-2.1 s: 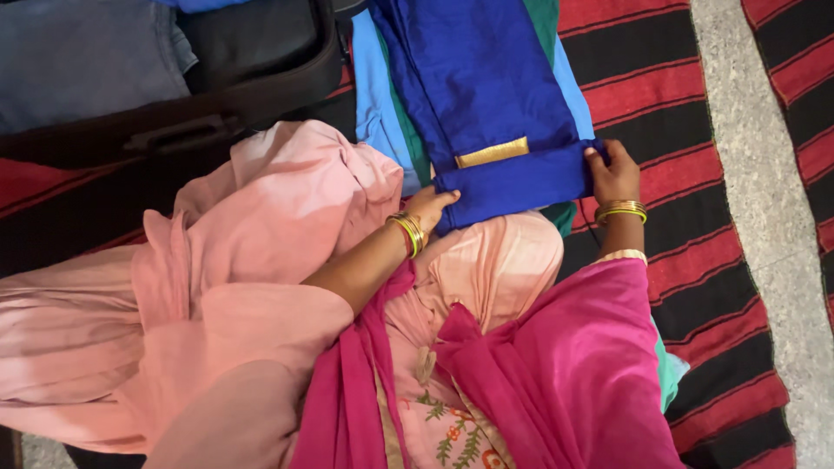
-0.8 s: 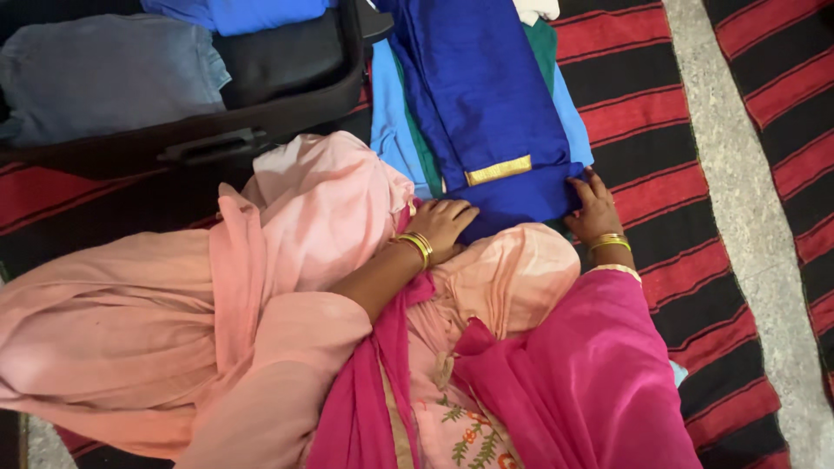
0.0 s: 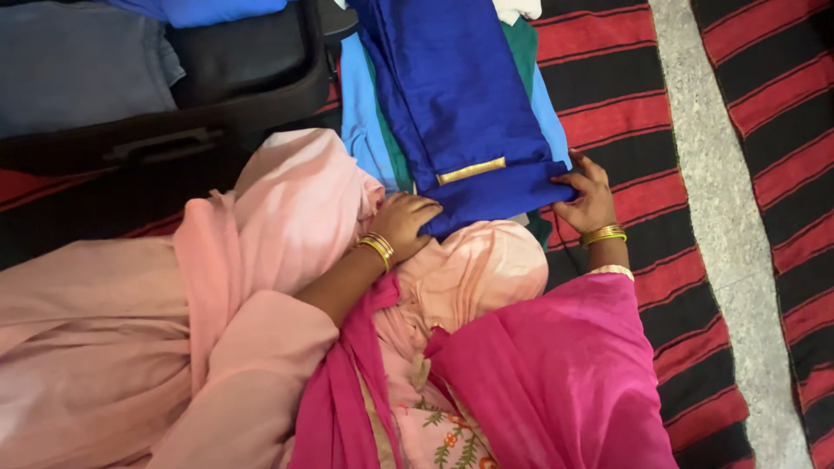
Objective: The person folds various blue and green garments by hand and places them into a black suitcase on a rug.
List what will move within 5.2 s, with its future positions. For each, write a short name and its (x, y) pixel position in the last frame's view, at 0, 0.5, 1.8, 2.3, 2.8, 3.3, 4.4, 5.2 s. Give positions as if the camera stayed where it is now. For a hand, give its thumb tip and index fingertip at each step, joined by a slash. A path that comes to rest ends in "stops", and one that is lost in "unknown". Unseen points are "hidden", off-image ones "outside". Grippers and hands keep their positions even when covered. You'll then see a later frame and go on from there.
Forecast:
royal blue garment with gold collar: (461, 125) (457, 104) (440, 84) (430, 89) (438, 87) (442, 95) (437, 88) (438, 85)
left hand: (428, 238)/(439, 209) (416, 197)/(424, 182) (423, 180)/(421, 179) (409, 181)/(397, 174) (410, 164)/(398, 161) (421, 199)/(395, 185) (419, 215)/(417, 180) (411, 204)/(418, 176)
right hand: (556, 203)/(556, 180) (552, 167)/(553, 152) (541, 156)/(541, 149) (526, 162)/(528, 165) (521, 144)/(530, 151) (541, 176)/(539, 173) (517, 183)/(530, 151) (526, 192)/(531, 148)

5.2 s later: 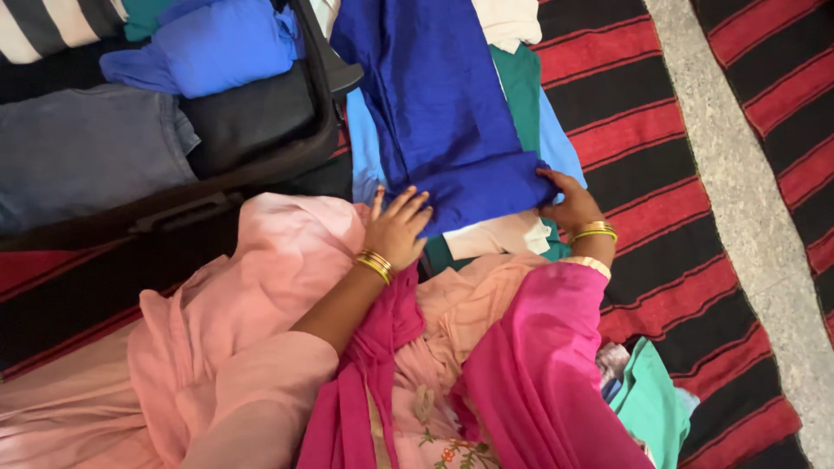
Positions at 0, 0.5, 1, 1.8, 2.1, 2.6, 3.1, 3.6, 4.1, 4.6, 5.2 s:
royal blue garment with gold collar: (440, 122) (438, 121) (435, 139) (431, 143) (432, 144) (431, 142) (429, 141) (435, 137) (430, 121) stops
left hand: (424, 239)/(428, 211) (421, 231)/(420, 196) (400, 258)/(413, 223) (393, 271)/(409, 236) (394, 271)/(409, 236) (393, 272)/(409, 236) (391, 270)/(408, 235) (393, 250)/(405, 217) (395, 198)/(384, 182) (392, 194)/(370, 173) (395, 205)/(384, 181)
right hand: (539, 215)/(540, 171) (532, 202)/(536, 171) (543, 224)/(529, 207) (465, 174)/(480, 175) (458, 164)/(473, 170) (454, 165)/(473, 170) (457, 174)/(476, 173) (547, 182)/(537, 182) (516, 208)/(518, 161) (511, 195)/(508, 172) (511, 192)/(510, 176)

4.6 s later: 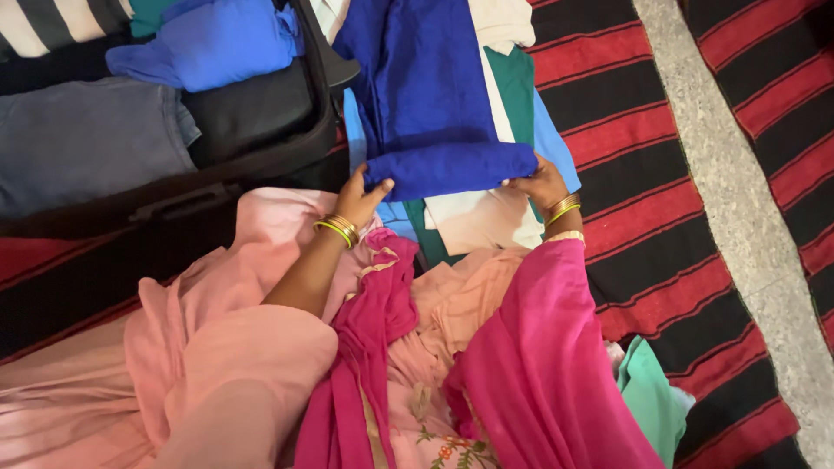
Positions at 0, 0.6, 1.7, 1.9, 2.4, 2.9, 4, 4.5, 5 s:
left hand: (393, 182)/(372, 163) (397, 192)/(386, 169) (389, 177)/(370, 172) (383, 170)/(364, 170) (383, 167)/(365, 177) (380, 171)/(358, 166) (438, 207)/(425, 150) (435, 195)/(412, 141) (434, 191)/(413, 139)
right hand: (511, 184)/(508, 161) (512, 181)/(510, 165) (511, 161)/(509, 157) (507, 155)/(505, 156) (503, 151)/(507, 165) (497, 150)/(520, 153) (437, 161)/(460, 122) stops

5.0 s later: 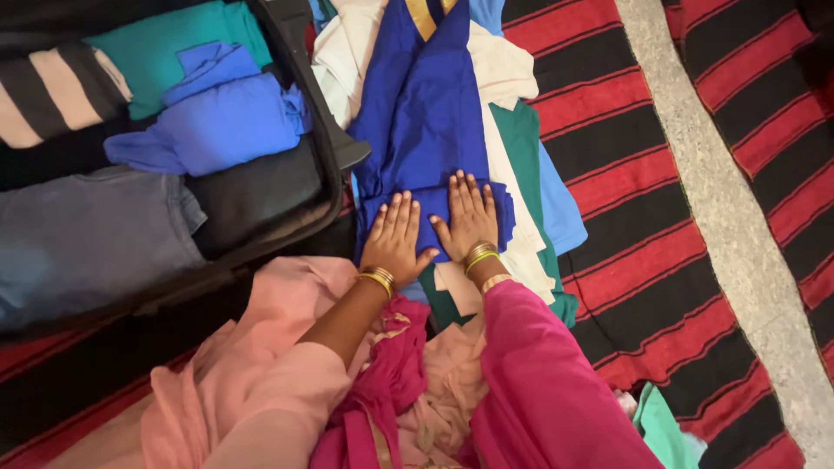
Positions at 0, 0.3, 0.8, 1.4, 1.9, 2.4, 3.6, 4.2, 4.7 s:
royal blue garment with gold collar: (424, 151) (425, 158) (419, 168) (424, 164) (424, 156) (423, 161) (431, 179) (426, 181) (431, 176)
left hand: (436, 249)/(412, 200) (434, 250)/(412, 200) (430, 251)/(429, 214) (427, 253)/(428, 216) (429, 251)/(430, 218) (428, 250)/(431, 215) (405, 279)/(412, 227) (392, 284)/(394, 231) (388, 272)/(393, 225)
right hand: (432, 216)/(456, 176) (433, 217)/(453, 178) (433, 246)/(440, 208) (432, 246)/(439, 210) (433, 246)/(441, 210) (433, 243)/(442, 207) (465, 276)/(496, 213) (486, 257)/(485, 218) (486, 252)/(489, 219)

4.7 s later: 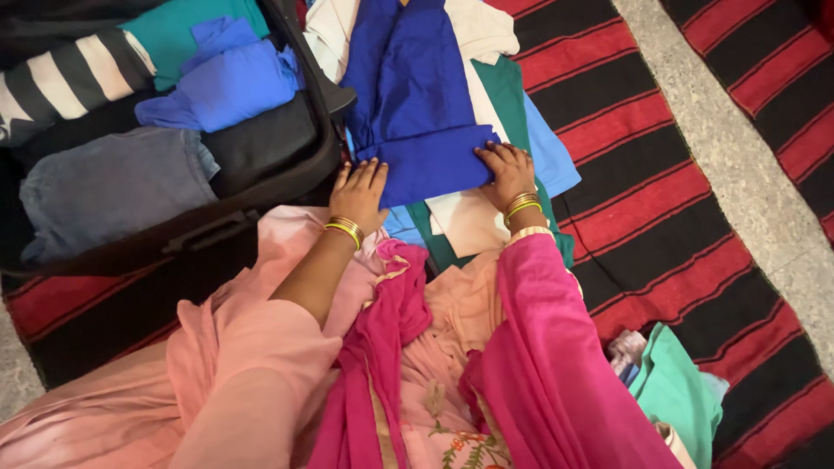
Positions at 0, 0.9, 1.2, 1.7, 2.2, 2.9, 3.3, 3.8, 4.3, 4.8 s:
royal blue garment with gold collar: (414, 112) (421, 130) (426, 132) (417, 126) (417, 124) (420, 125) (421, 142) stops
left hand: (386, 210)/(383, 163) (388, 216)/(381, 184) (387, 201)/(379, 177) (382, 201)/(358, 171) (379, 196)/(357, 181) (378, 199)/(366, 183) (376, 197)/(365, 184) (372, 189)/(347, 178) (372, 191)/(352, 181) (384, 205)/(359, 180)
right hand: (479, 184)/(477, 149) (500, 187)/(494, 170) (500, 174)/(500, 162) (488, 153)/(492, 144) (489, 169)/(494, 141) (493, 167)/(489, 153) (494, 168)/(490, 169) (485, 162)/(493, 167) (490, 156)/(509, 139) (448, 180)/(462, 137)

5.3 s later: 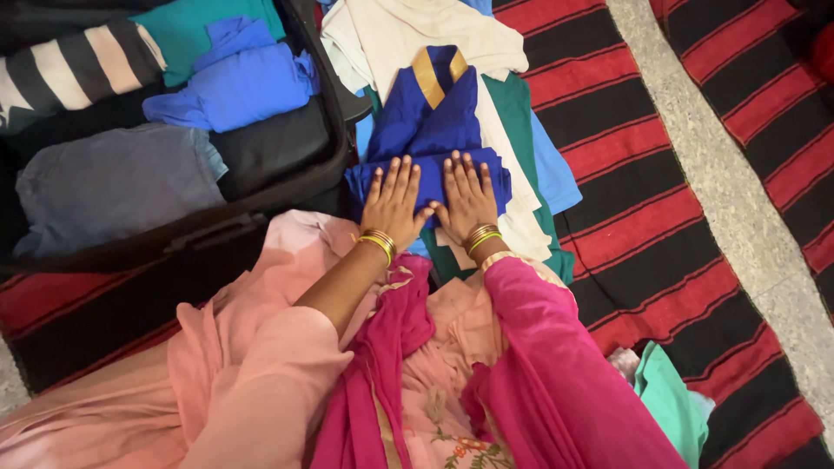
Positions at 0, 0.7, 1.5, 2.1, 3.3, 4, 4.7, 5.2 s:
left hand: (430, 209)/(414, 165) (428, 204)/(410, 162) (428, 200)/(409, 158) (439, 214)/(426, 167) (441, 217)/(435, 173) (440, 217)/(434, 174) (420, 238)/(427, 184) (417, 237)/(424, 185)
right hand: (432, 201)/(450, 160) (431, 197)/(446, 157) (431, 193)/(444, 153) (455, 187)/(461, 151) (443, 196)/(444, 161) (440, 195)/(443, 160) (460, 226)/(474, 170) (478, 393)/(466, 403)

